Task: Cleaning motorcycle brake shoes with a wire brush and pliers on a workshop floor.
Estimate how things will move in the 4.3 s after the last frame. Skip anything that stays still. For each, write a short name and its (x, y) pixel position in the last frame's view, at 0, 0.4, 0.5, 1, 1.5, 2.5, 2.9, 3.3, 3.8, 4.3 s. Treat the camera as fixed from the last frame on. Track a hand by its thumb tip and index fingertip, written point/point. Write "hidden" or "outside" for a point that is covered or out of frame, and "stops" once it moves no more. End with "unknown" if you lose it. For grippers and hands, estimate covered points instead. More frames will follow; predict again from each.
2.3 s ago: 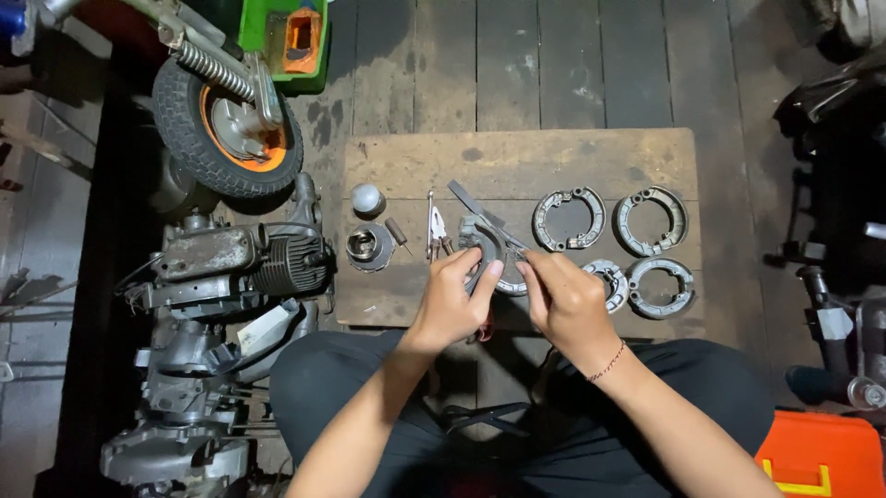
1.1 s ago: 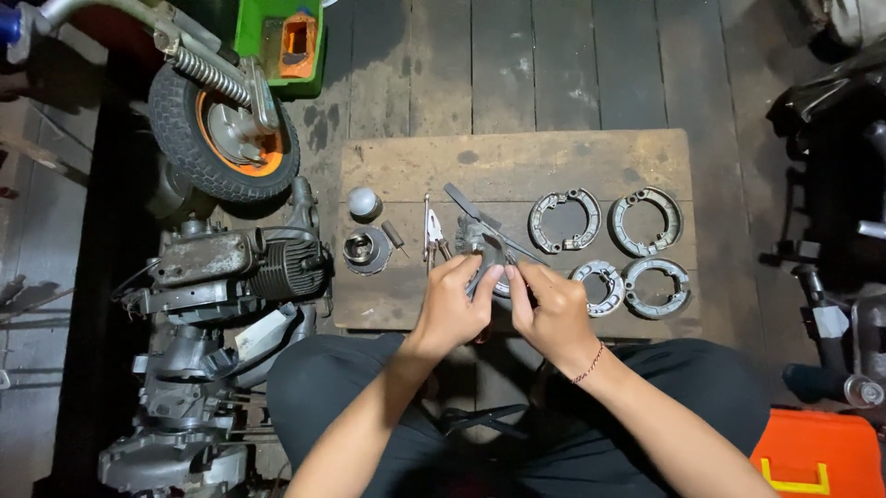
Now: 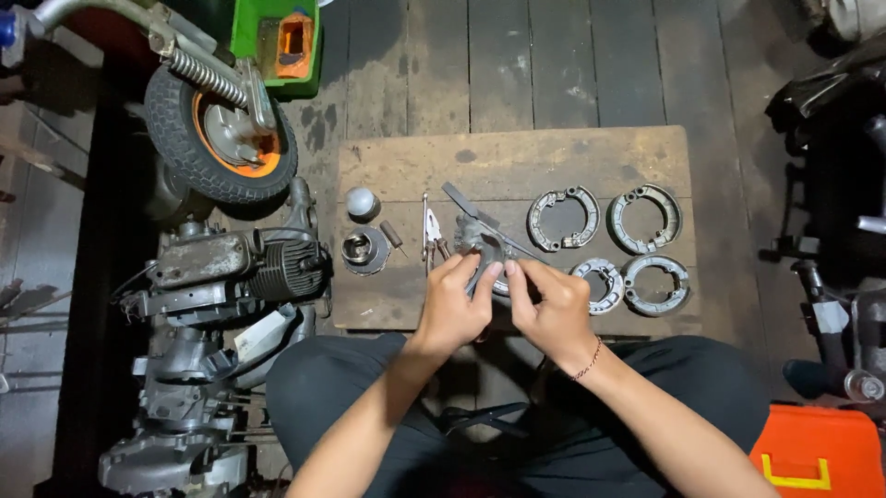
left hand: (500, 262)/(491, 264) (502, 261)/(491, 263) (503, 262)/(493, 263) (488, 265)/(487, 281) (492, 262)/(479, 294) (500, 265)/(488, 294) (498, 263)/(489, 287) (495, 261)/(492, 275) stops
right hand: (514, 262)/(508, 279) (512, 262)/(507, 279) (513, 261)/(507, 278) (526, 249)/(524, 243) (520, 256)/(516, 252) (522, 258)/(518, 262) stops

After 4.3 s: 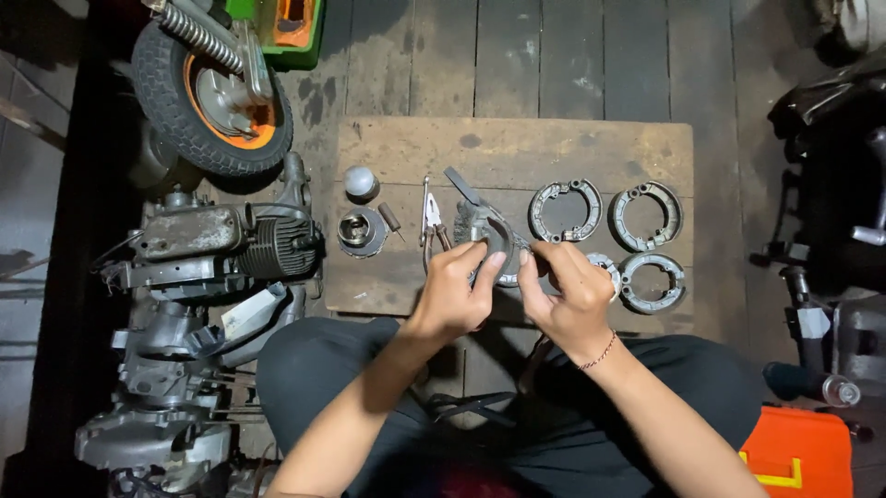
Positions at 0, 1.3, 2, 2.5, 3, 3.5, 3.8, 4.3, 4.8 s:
curved grey brake shoe: (504, 243) (499, 240) (501, 242) (504, 243) (502, 242) (480, 233) stops
small piece of grey sandpaper: (525, 246) (522, 249) (523, 250) (526, 246) (557, 225) (535, 241) (530, 246) (508, 260) (508, 261)
left hand: (507, 252)/(499, 261) (503, 251)/(496, 262) (506, 254)/(496, 270) (507, 255)/(501, 266) (506, 259)/(507, 282) (495, 234)/(497, 267) (481, 236)/(498, 258) (477, 234)/(498, 244) (481, 234)/(500, 245)
right hand: (527, 248)/(526, 250) (525, 251)/(526, 256) (528, 250)/(526, 253) (530, 247)/(526, 249) (559, 225)/(558, 231) (546, 246)/(534, 239) (541, 245)/(535, 253) (513, 260)/(519, 255) (511, 263)/(517, 247)

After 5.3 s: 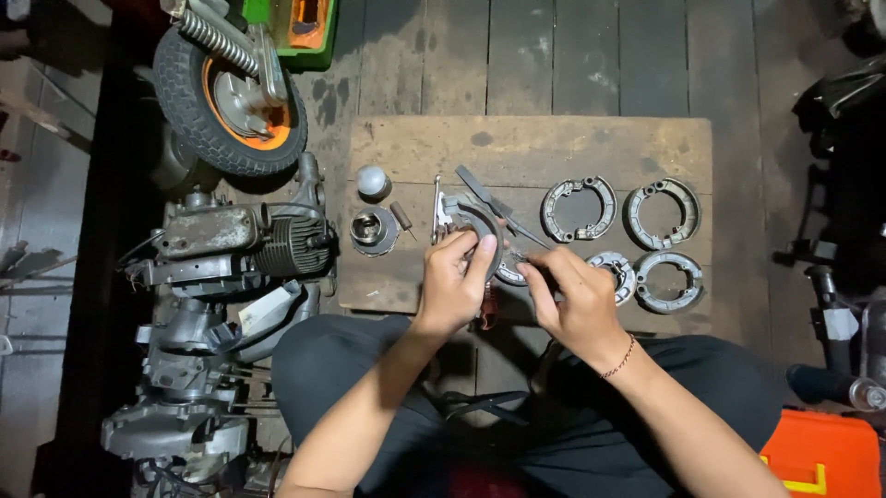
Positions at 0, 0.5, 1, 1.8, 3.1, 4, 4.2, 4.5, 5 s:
curved grey brake shoe: (489, 232) (494, 235) (499, 237) (502, 243) (515, 251) stops
small piece of grey sandpaper: (518, 257) (516, 265) (518, 263) (524, 256) (537, 253) stops
left hand: (495, 234)/(502, 255) (498, 237)/(489, 270) (504, 241)/(488, 273) (488, 238)/(492, 286) (513, 250)/(505, 288) (520, 258)/(514, 283) (515, 253)/(510, 277) stops
right hand: (522, 260)/(526, 262) (513, 267)/(521, 278) (517, 263)/(525, 280) (524, 258)/(536, 278) (537, 251)/(546, 270) stops

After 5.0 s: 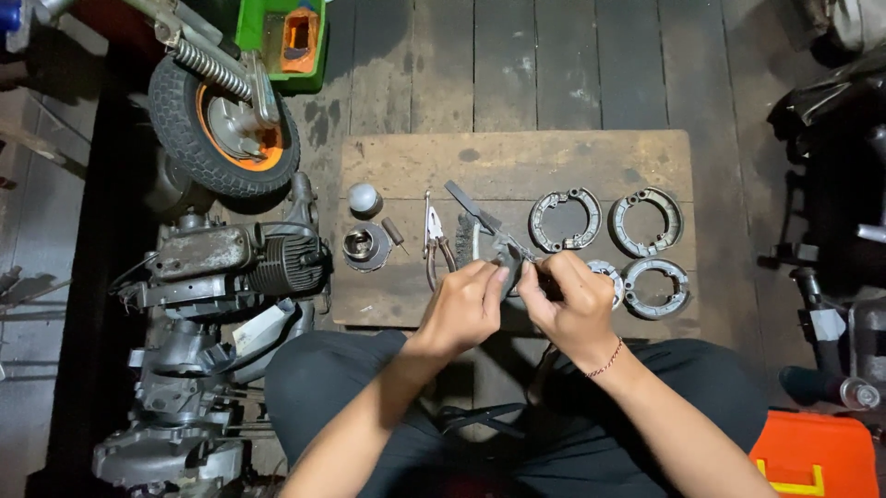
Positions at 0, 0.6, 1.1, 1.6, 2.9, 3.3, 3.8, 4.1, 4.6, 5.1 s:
left hand: (505, 267)/(502, 286) (502, 263)/(495, 284) (504, 268)/(500, 282) (508, 270)/(500, 287) (494, 261)/(485, 299) (490, 259)/(486, 298) (495, 264)/(494, 290) stops
right hand: (528, 260)/(537, 277) (522, 264)/(533, 281) (527, 261)/(535, 278) (531, 259)/(540, 280) (521, 268)/(532, 290) stops

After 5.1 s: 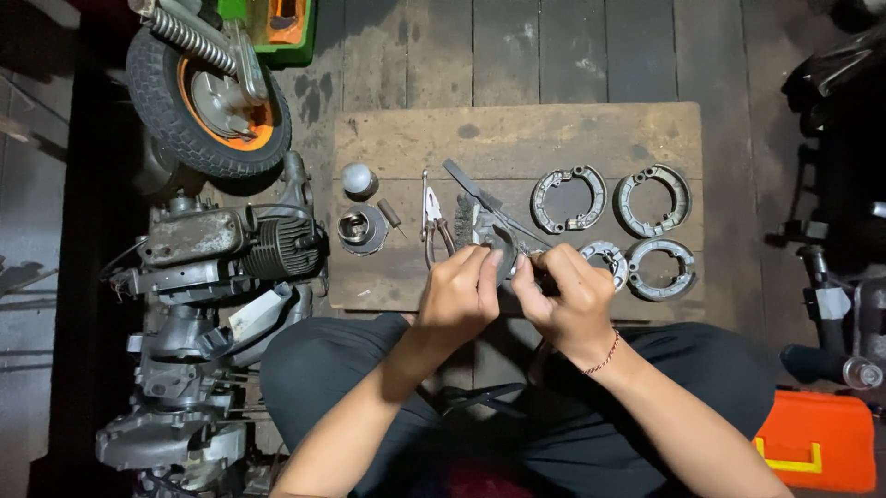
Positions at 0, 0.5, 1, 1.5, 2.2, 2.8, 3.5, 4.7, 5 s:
curved grey brake shoe: (504, 248) (505, 246) (503, 245) (500, 241) (502, 238) (475, 225) (475, 232) (487, 238) (487, 239)
small piece of grey sandpaper: (525, 255) (524, 255) (524, 252) (517, 254) (525, 246) (532, 235) (505, 262) (511, 270) (528, 253)
left hand: (499, 246)/(497, 272) (500, 246)/(496, 274) (499, 243)/(496, 274) (496, 243)/(495, 269) (499, 246)/(500, 276) (461, 222)/(477, 272) (462, 228)/(467, 280) (474, 236)/(484, 271) (478, 240)/(479, 285)
right hand: (523, 251)/(533, 270) (523, 251)/(532, 270) (523, 252)/(532, 273) (517, 251)/(528, 272) (527, 245)/(534, 265) (535, 235)/(539, 240) (511, 263)/(512, 257) (513, 270)/(513, 284) (529, 250)/(530, 260)

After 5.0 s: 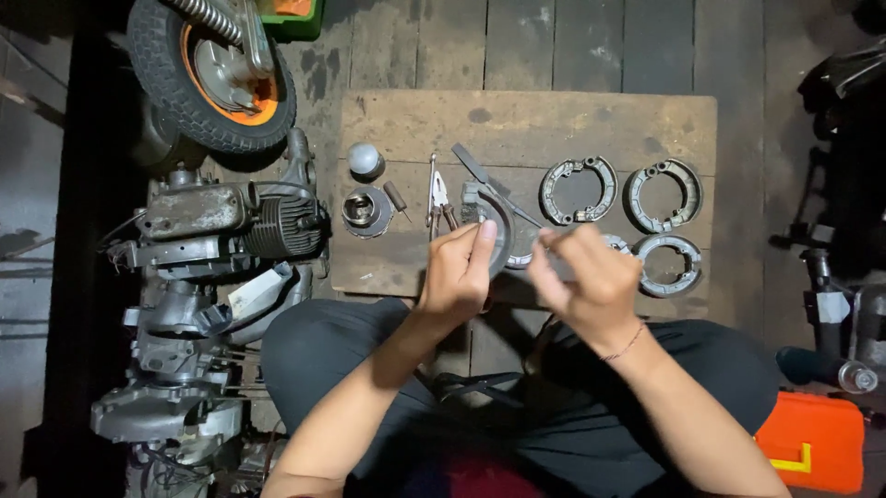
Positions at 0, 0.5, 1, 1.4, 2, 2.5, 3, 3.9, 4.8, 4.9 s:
curved grey brake shoe: (500, 221) (496, 218) (495, 217) (489, 219) (488, 225) (492, 227) (483, 224) (488, 225) (486, 234) (486, 235)
small piece of grey sandpaper: (541, 238) (519, 258) (516, 264) (517, 264) (515, 266) (515, 265) (504, 261) (513, 267) stops
left hand: (491, 222)/(488, 268) (491, 213)/(484, 276) (487, 214)/(494, 272) (474, 214)/(509, 254) (475, 213)/(482, 270) (477, 217)/(479, 271) (467, 214)/(468, 270) (471, 222)/(479, 273) (493, 244)/(500, 245) (493, 245)/(499, 244)
right hand: (542, 236)/(543, 246) (517, 260)/(523, 272) (525, 264)/(525, 276) (533, 262)/(525, 275) (528, 266)/(521, 276) (520, 263)/(519, 273) (512, 266)/(516, 269) (519, 270)/(516, 284) (518, 272)/(524, 292) (521, 270)/(526, 289)

